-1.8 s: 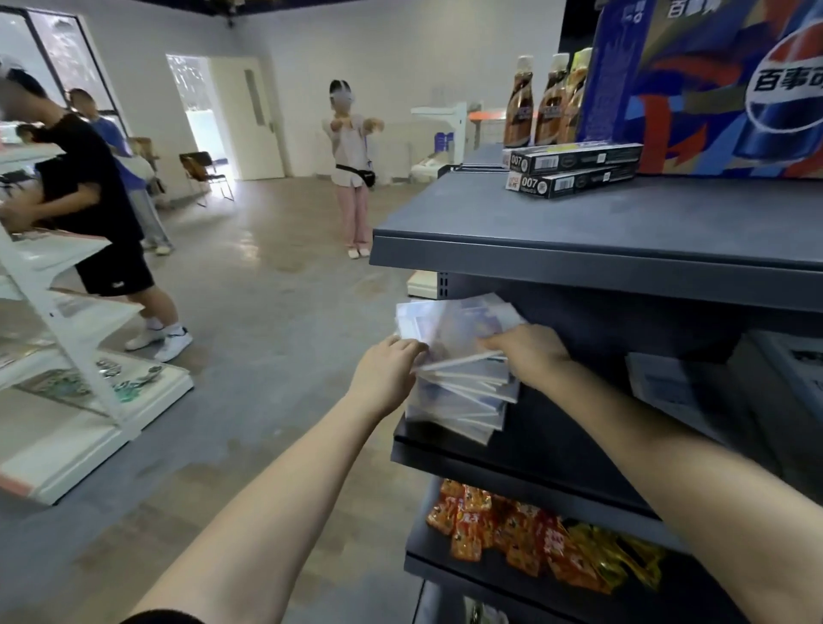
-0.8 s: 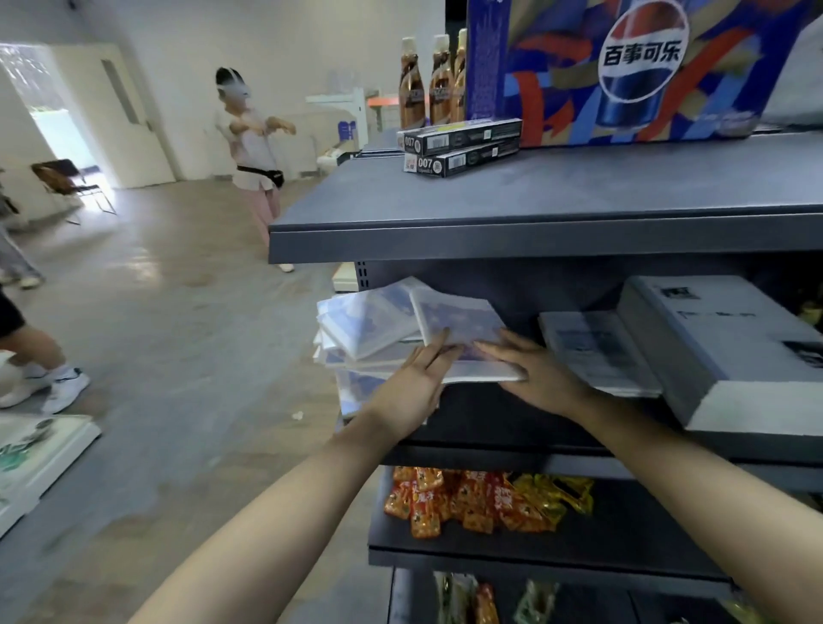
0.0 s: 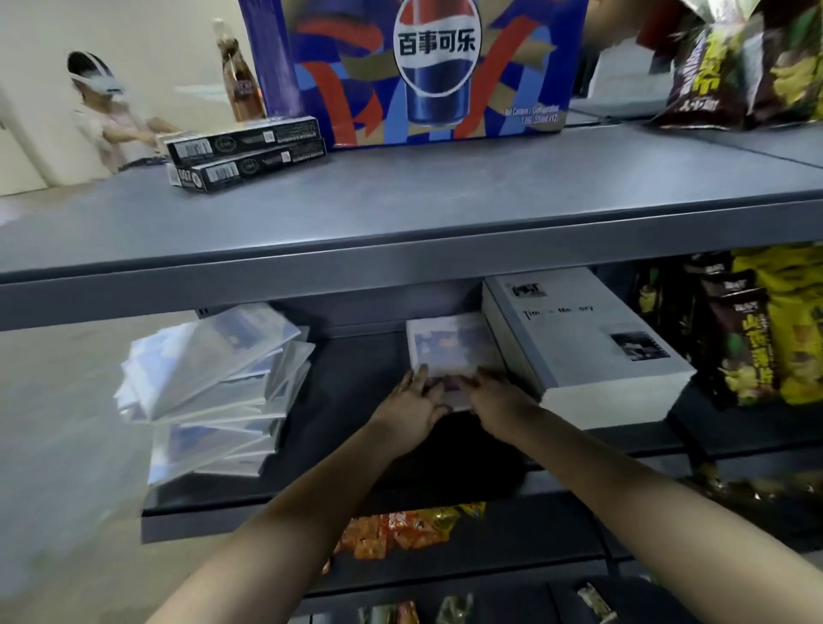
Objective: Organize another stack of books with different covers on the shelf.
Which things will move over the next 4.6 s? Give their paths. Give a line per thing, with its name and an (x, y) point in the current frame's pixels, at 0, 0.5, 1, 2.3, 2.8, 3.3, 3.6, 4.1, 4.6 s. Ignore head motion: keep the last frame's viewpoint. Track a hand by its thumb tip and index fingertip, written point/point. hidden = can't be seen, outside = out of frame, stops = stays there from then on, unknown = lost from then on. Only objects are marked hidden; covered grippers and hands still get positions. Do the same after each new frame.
pale blue notebook: (219, 354) (219, 354) (219, 354) (262, 372) (283, 395) (296, 363) (303, 382) (351, 403) (447, 376)
left hand: (444, 401)/(440, 375) (423, 382)/(421, 354) (210, 392)/(219, 352) (222, 447)/(227, 426) (206, 430)/(234, 398) (255, 411)/(263, 404) (240, 439)/(272, 406) (270, 446)/(300, 391) (408, 426)/(423, 374)
right hand: (469, 398)/(454, 368) (451, 394)/(431, 358) (301, 400)/(279, 361) (287, 432)/(277, 394) (323, 421)/(276, 412) (311, 399)/(286, 374) (341, 404)/(306, 387) (389, 423)/(363, 391) (478, 434)/(473, 395)

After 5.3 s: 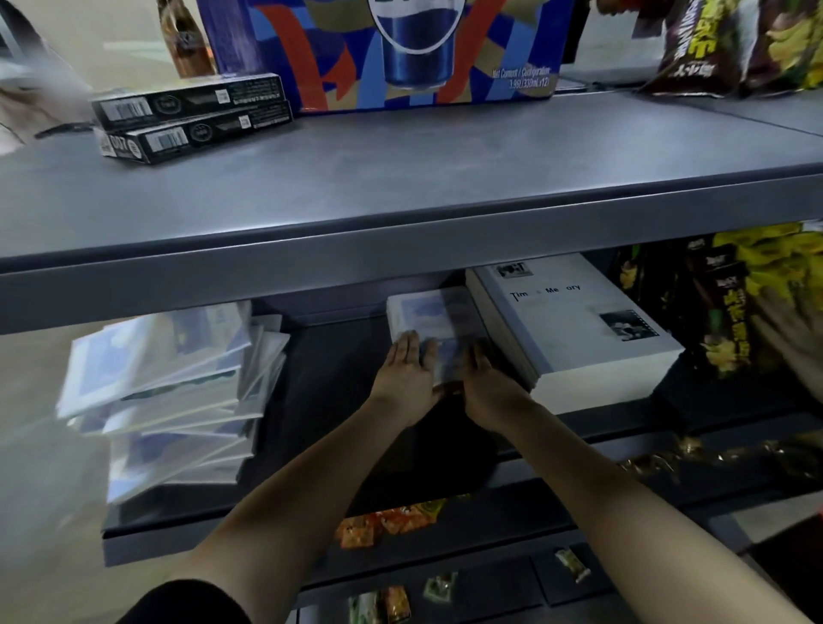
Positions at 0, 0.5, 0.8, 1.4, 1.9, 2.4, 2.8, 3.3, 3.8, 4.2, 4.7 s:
pale blue notebook: (154, 354) (154, 354) (154, 354) (154, 354) (172, 339) (157, 381) (198, 371) (231, 393) (247, 393) (258, 417) (264, 399)
left hand: (449, 382)/(431, 333) (359, 357)/(355, 319) (216, 379)/(207, 331) (42, 431)/(103, 374) (102, 406)/(98, 404) (69, 456)/(78, 444) (152, 437)/(157, 434) (124, 457)/(157, 419) (185, 523)/(192, 452) (157, 487)/(175, 423) (241, 475)/(232, 416)
right hand: (470, 390)/(473, 341) (415, 398)/(400, 377) (327, 432)/(312, 418) (169, 440)/(144, 405) (147, 410)/(122, 374) (196, 425)/(145, 431) (217, 438)/(187, 427) (301, 419)/(266, 385) (291, 419)/(247, 417) (289, 441)/(245, 432) (265, 485)/(241, 434)

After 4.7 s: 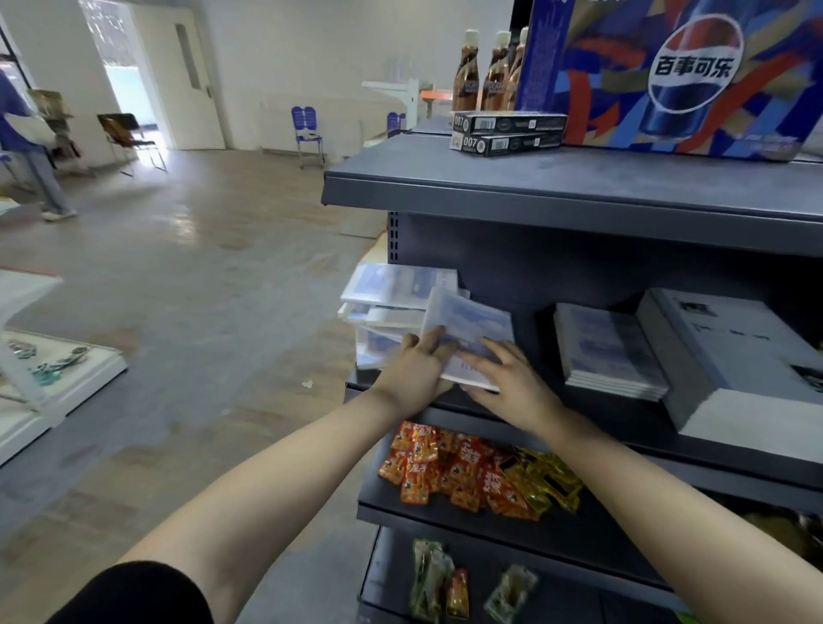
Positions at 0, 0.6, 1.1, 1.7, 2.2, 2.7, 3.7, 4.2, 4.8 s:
pale blue notebook: (465, 337) (621, 324) (602, 332) stops
pale blue notebook: (399, 286) (399, 286) (399, 286) (399, 286) (399, 286) (399, 286) (409, 288) (413, 299) (430, 300)
left hand: (456, 373)/(457, 333) (593, 385)/(595, 370) (584, 370)/(602, 347) (544, 335)/(550, 318) (384, 329)/(388, 303) (341, 332)/(345, 306) (361, 302)/(371, 297) (354, 283)/(377, 286) (416, 336)/(420, 318)
right hand: (468, 386)/(461, 346) (610, 363)/(607, 359) (629, 375)/(607, 345) (583, 351)/(569, 322) (425, 329)/(408, 299) (402, 313)/(390, 286) (410, 306)/(413, 300) (432, 298)/(438, 291) (430, 322)/(446, 324)

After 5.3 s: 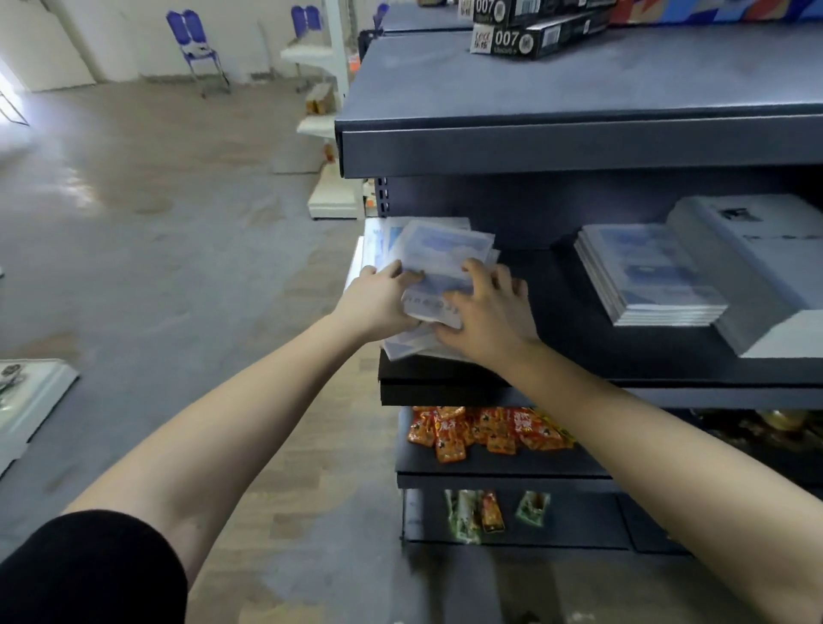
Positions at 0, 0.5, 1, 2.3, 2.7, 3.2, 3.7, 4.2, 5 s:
pale blue notebook: (440, 268) (473, 275) (630, 240) (651, 263) (651, 263) (651, 263) (651, 263) (651, 263) hidden
notebook with blue and yellow starry cover: (388, 238) (388, 238) (388, 238) (388, 238) (388, 238) (425, 252) (429, 260) (456, 278) (656, 278)
left hand: (419, 321)/(419, 274) (479, 325)/(462, 280) (622, 290)/(616, 256) (569, 293)/(554, 240) (447, 305)/(428, 261) (432, 298)/(412, 268) (456, 305)/(421, 293) (502, 334)/(471, 315) (702, 341)/(687, 305)
right hand: (434, 326)/(453, 297) (502, 321)/(469, 285) (666, 279)/(627, 247) (583, 284)/(569, 248) (443, 291)/(445, 261) (444, 304)/(440, 266) (461, 296)/(447, 268) (509, 317)/(483, 288) (715, 334)/(691, 308)

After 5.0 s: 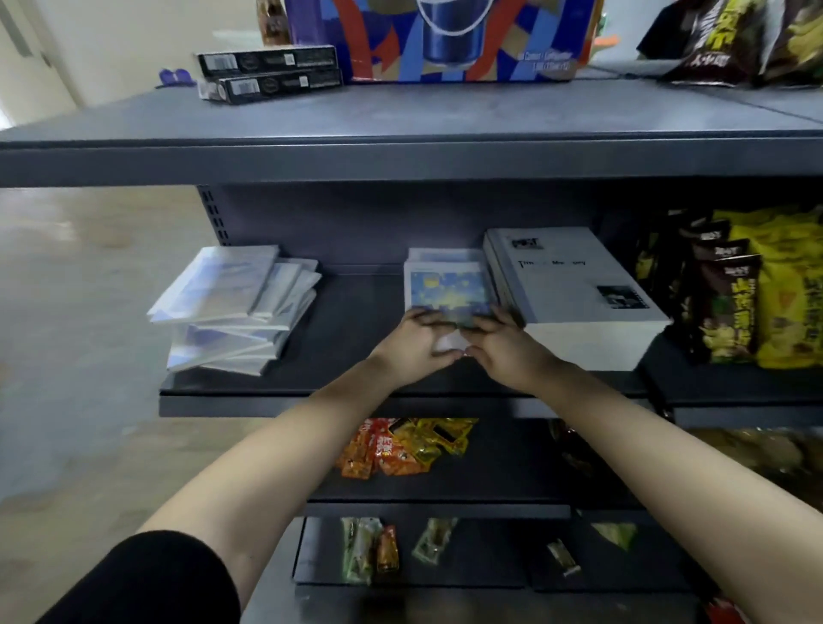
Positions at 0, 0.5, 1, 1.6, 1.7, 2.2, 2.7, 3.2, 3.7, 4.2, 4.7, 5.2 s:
notebook with blue and yellow starry cover: (449, 299) (448, 288) (447, 277) (446, 279) (444, 277) (453, 280) stops
white notebook with lavender-blue picture: (221, 283) (221, 283) (221, 283) (221, 283) (221, 283) (221, 283) (221, 283) (222, 275) (223, 279) (296, 276) (361, 305) (363, 303)
left hand: (456, 353)/(454, 321) (451, 333)/(448, 300) (445, 318)/(437, 292) (450, 314)/(443, 286) (439, 311)/(430, 280) (295, 314)/(280, 262) (219, 326)/(216, 303) (211, 321)/(213, 304) (214, 321)/(223, 301) (294, 311)/(298, 294) (344, 346)/(356, 324) (348, 337)/(360, 322)
right hand: (467, 347)/(457, 323) (474, 341)/(457, 303) (463, 343)/(458, 290) (462, 327)/(453, 295) (448, 315)/(436, 286) (299, 306)/(299, 273) (222, 330)/(227, 294) (222, 317)/(225, 285) (240, 313)/(236, 292) (332, 305)/(313, 284) (379, 345)/(377, 328) (374, 349)/(379, 320)

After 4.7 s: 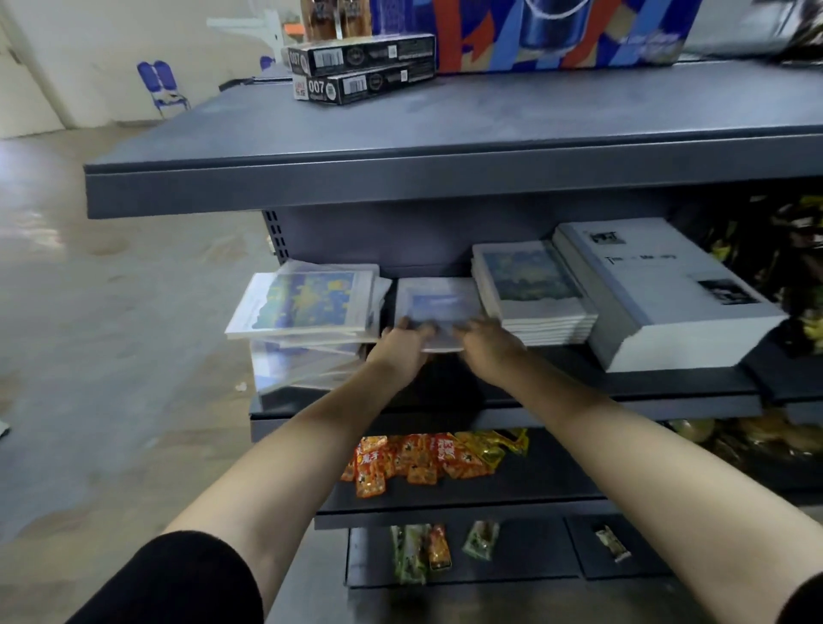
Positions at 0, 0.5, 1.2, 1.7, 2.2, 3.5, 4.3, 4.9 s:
notebook with blue and yellow starry cover: (305, 302) (305, 302) (305, 302) (305, 302) (301, 296) (297, 318) (329, 325) (443, 301)
left hand: (427, 355)/(434, 331) (431, 345)/(437, 328) (432, 334)/(431, 311) (339, 331)/(310, 284) (257, 339)/(263, 320) (272, 377)/(270, 352) (330, 388)/(336, 363) (423, 339)/(440, 325)
right hand: (465, 352)/(457, 334) (456, 356)/(455, 325) (450, 333)/(446, 316) (328, 337)/(318, 289) (277, 339)/(273, 309) (334, 376)/(313, 348) (369, 376)/(353, 354) (463, 367)/(458, 347)

